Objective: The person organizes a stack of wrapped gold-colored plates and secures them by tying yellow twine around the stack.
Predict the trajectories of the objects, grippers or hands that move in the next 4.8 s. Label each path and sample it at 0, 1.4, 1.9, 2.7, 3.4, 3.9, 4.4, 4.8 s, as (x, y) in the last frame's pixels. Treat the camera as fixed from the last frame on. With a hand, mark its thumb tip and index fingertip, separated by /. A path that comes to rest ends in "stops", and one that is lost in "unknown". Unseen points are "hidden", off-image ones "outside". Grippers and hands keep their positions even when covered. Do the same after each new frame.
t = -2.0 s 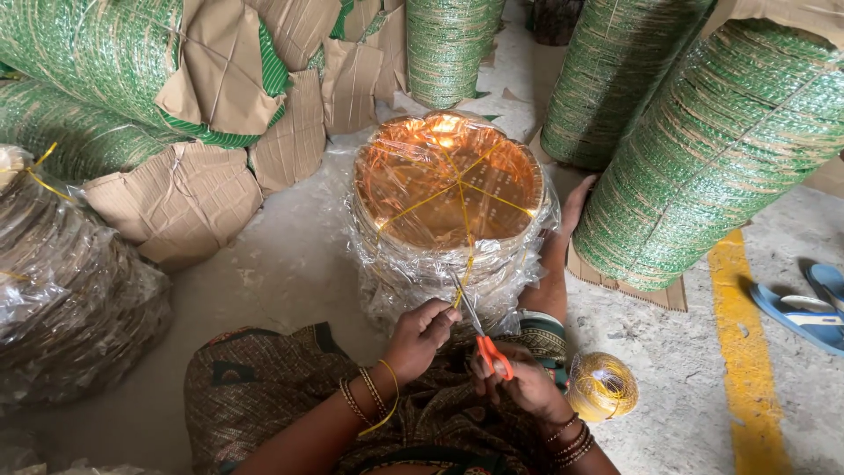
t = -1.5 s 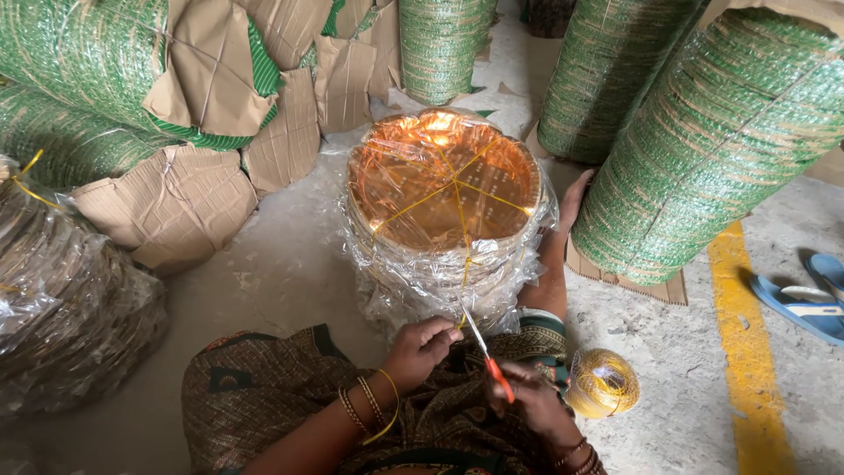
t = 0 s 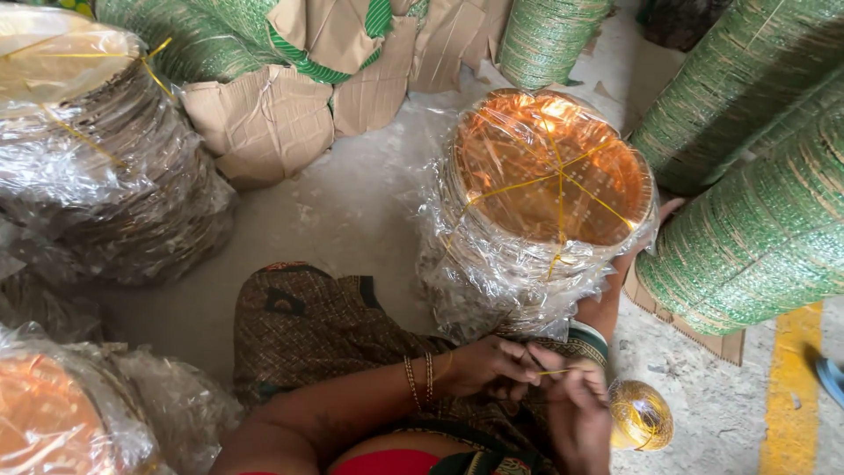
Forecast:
plastic-wrapped stack of gold plates: (538, 211) (535, 218) (518, 234) (484, 209) (483, 159) (488, 154) stops
piece of yellow twine: (543, 372) (655, 198) hidden hidden (542, 232) (509, 265) (523, 283) (498, 257)
left hand: (532, 374)/(532, 382) (486, 118)/(497, 101) (411, 250)/(423, 245) (415, 247)/(423, 250) (435, 164)/(434, 175) (501, 272)/(494, 261) (451, 268)/(454, 281) (488, 246)/(484, 249)
right hand: (568, 375)/(560, 371) (657, 201)/(655, 200) (619, 267)/(611, 250) (643, 174)/(675, 157) (550, 224)/(547, 227) (524, 263)/(516, 263) (556, 272)/(555, 271) (510, 261)/(507, 261)

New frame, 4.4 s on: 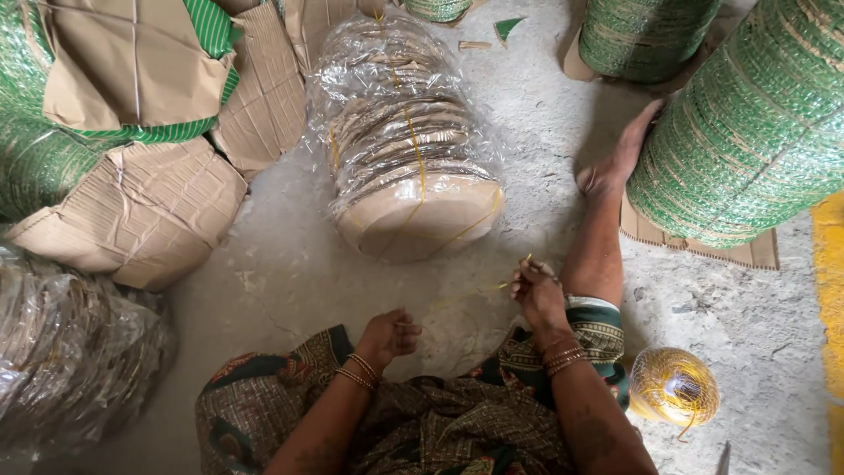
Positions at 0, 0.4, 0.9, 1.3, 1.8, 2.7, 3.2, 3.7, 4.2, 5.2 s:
piece of yellow twine: (485, 290) (453, 262) (448, 246) (448, 244) (448, 246) (456, 236) (461, 236) (459, 237) (457, 237) (438, 235)
left hand: (400, 305)/(409, 318) (434, 259)/(434, 261) (435, 239)/(443, 245) (438, 241)/(445, 244) (439, 244)/(445, 246) (452, 241)/(449, 228) (460, 235)/(452, 235) (455, 237)/(452, 239) (460, 235)/(452, 238) (421, 226)/(415, 228)
right hand: (519, 263)/(519, 261) (470, 258)/(467, 258) (459, 253)/(456, 254) (457, 250)/(453, 248) (459, 253)/(455, 251) (465, 241)/(474, 238) (461, 245)/(472, 238) (462, 243)/(472, 238) (460, 245)/(473, 240) (449, 261)/(453, 250)

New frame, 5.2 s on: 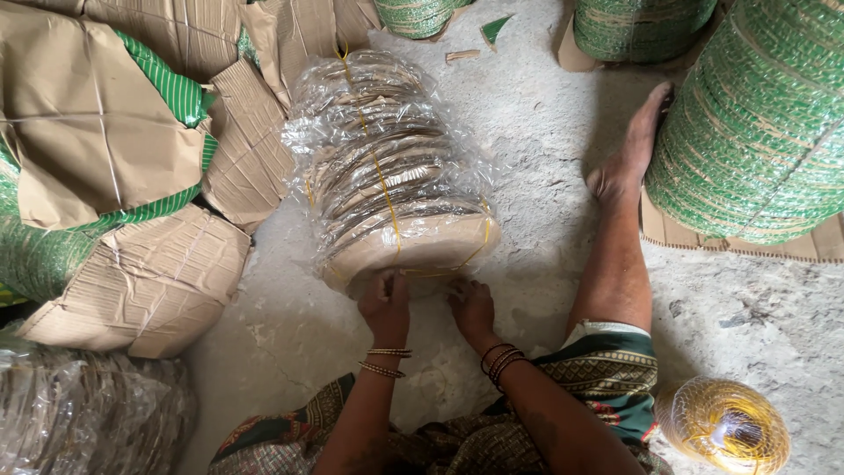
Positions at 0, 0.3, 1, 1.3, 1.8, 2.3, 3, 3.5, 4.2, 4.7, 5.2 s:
piece of yellow twine: (429, 274) (425, 275) (426, 280) (412, 293) (402, 279) (393, 284) (393, 285) (417, 281) (426, 281) (427, 285) (416, 290)
left hand: (402, 273)/(397, 276) (397, 277)/(396, 282) (388, 287)/(392, 287) (409, 298)/(410, 297) (390, 300)/(379, 287) (389, 301)/(383, 285) (388, 292)/(392, 294) (381, 302)/(382, 296) (377, 296)/(382, 303) (399, 296)/(402, 296) (407, 301)/(409, 295)
right hand: (448, 296)/(452, 283) (445, 298)/(450, 288) (473, 285)/(468, 279) (418, 300)/(413, 286) (416, 285)/(417, 287) (395, 285)/(394, 285) (393, 289)/(388, 291) (459, 287)/(457, 280) (489, 265)/(479, 273) (449, 292)/(452, 289) (429, 312)/(433, 312)

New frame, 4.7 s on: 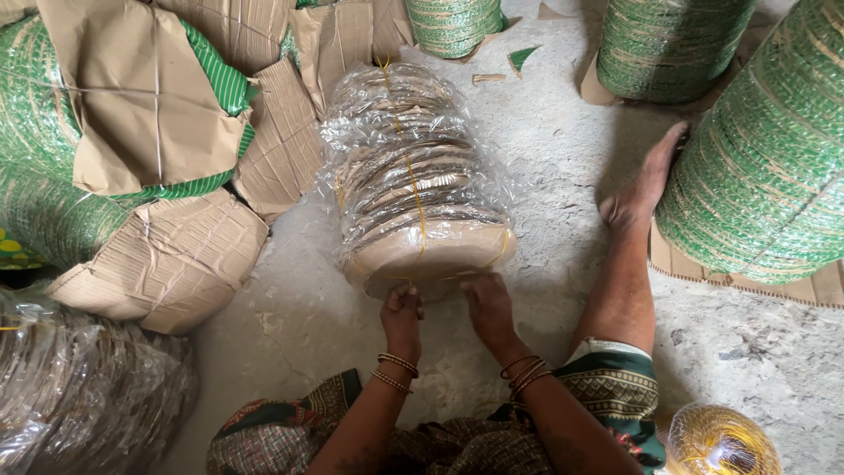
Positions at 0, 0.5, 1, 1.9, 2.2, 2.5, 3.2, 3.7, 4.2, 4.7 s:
left hand: (413, 289)/(415, 290) (420, 294)/(422, 290) (422, 294)/(422, 288) (441, 285)/(441, 281) (439, 279)/(441, 282) (443, 279)/(444, 281) (444, 280)/(445, 286) (448, 278)/(448, 284) (443, 281)/(446, 283) (443, 285)/(447, 290)
right hand: (463, 288)/(466, 285) (442, 306)/(446, 306) (438, 316)/(437, 314) (499, 267)/(491, 274) (490, 275)/(485, 279) (481, 283)/(472, 287) (490, 278)/(481, 281) (488, 282)/(483, 280) (481, 285)/(475, 288) (464, 286)/(467, 296)

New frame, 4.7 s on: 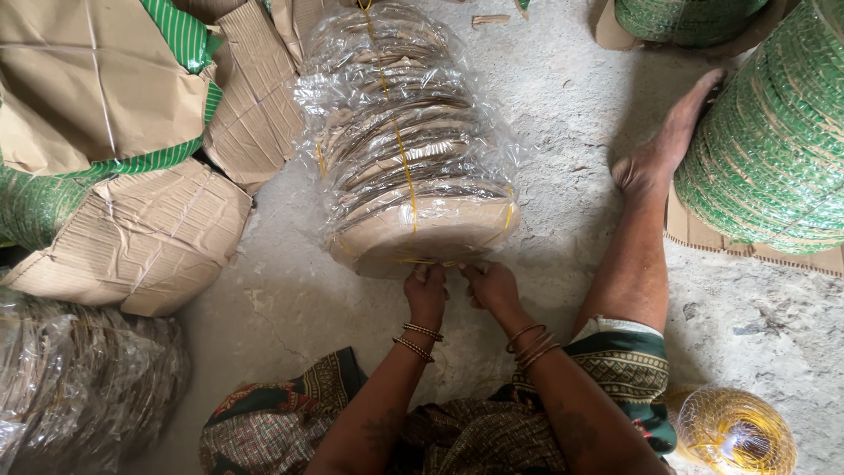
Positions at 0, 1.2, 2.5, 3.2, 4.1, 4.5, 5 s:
right hand: (460, 267)/(463, 277) (476, 262)/(478, 262) (462, 268)/(456, 258) (457, 272)/(455, 267) (480, 281)/(480, 281) (480, 301)/(485, 297) (457, 274)/(450, 253)

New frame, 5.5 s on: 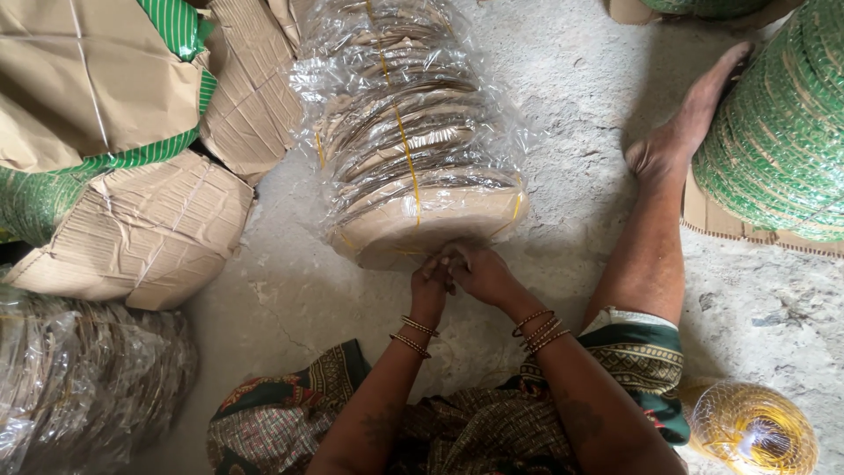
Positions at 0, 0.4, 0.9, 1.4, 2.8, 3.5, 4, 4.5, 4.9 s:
piece of yellow twine: (433, 255) (430, 254) (428, 259) (433, 256) (434, 268) stops
right hand: (450, 266)/(445, 256) (440, 259)/(439, 265) (445, 264)/(444, 260) (458, 280)/(442, 255) (482, 249)/(473, 254) (473, 249)/(472, 253) (473, 250)/(471, 256) (475, 251)/(475, 257) (483, 251)/(482, 262)

